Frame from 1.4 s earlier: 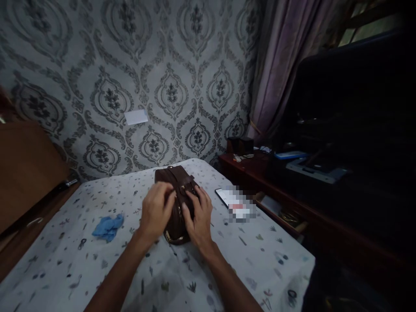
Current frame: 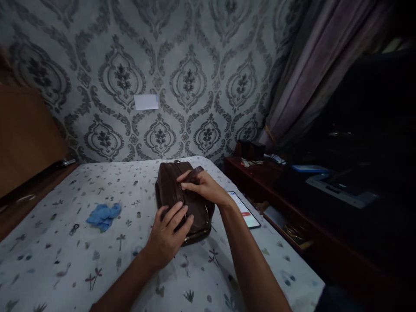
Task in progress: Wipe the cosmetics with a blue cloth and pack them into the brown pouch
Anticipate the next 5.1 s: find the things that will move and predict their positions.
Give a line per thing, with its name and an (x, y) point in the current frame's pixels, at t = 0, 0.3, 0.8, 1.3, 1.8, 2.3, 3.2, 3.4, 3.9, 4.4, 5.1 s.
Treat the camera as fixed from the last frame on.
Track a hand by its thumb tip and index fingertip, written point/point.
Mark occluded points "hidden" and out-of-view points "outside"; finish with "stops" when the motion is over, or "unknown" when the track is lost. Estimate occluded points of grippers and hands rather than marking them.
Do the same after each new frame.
left hand: (184, 225)/(193, 217) (183, 226)/(193, 222) (186, 227)/(194, 224) (184, 226)/(196, 223) (184, 226)/(200, 226) (188, 231)/(200, 225) (187, 230)/(199, 223) (186, 232)/(199, 223) (186, 234)/(197, 225) stops
right hand: (180, 185)/(177, 183) (178, 181)/(177, 178) (176, 179)/(179, 184) (200, 187)/(200, 190) (206, 176)/(201, 180) (209, 178)/(208, 189) (211, 180)/(204, 186) (212, 179)/(205, 186) (205, 192)/(207, 206) (187, 187)/(181, 178) (192, 190)/(183, 190)

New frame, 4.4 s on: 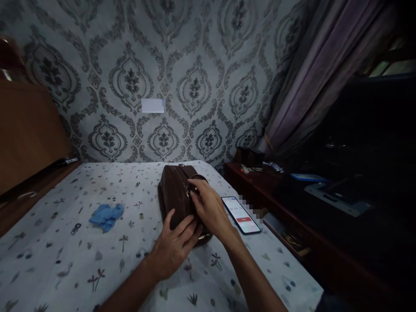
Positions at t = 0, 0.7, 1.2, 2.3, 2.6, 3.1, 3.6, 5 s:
right hand: (193, 190)/(187, 181) (198, 193)/(189, 193) (194, 206)/(191, 209) (216, 200)/(210, 198) (217, 193)/(211, 197) (213, 198)/(214, 212) (193, 199)/(195, 197) (213, 210)/(211, 214)

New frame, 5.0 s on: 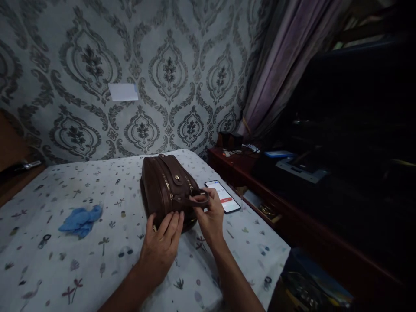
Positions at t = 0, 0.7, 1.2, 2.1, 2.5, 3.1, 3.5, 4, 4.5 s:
left hand: (174, 230)/(182, 215) (177, 230)/(184, 215) (175, 231)/(184, 215) (174, 231)/(184, 216) (173, 230)/(184, 216) (172, 231)/(184, 216) (174, 232)/(183, 219) (175, 232)/(182, 221) (177, 233)/(182, 225)
right hand: (193, 196)/(192, 200) (203, 186)/(195, 186) (195, 194)/(194, 186) (199, 194)/(195, 188) (202, 193)/(196, 187) (199, 191)/(200, 188) (186, 201)/(181, 199) (172, 191)/(176, 188) (173, 195)/(176, 194)

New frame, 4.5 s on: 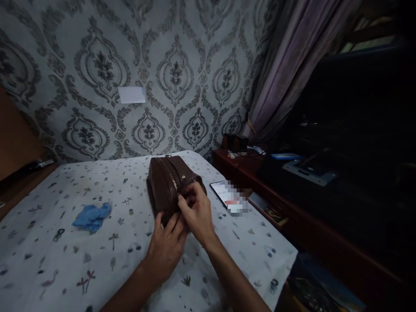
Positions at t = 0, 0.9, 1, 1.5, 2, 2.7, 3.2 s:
left hand: (184, 231)/(189, 224) (184, 232)/(188, 222) (184, 233)/(187, 222) (183, 232)/(189, 220) (181, 230)/(190, 216) (181, 230)/(190, 216) (182, 231)/(189, 221)
right hand: (180, 194)/(183, 193) (186, 198)/(180, 199) (185, 199)/(180, 201) (193, 216)/(190, 204) (207, 200)/(200, 195) (208, 206)/(200, 206) (191, 216)/(188, 196)

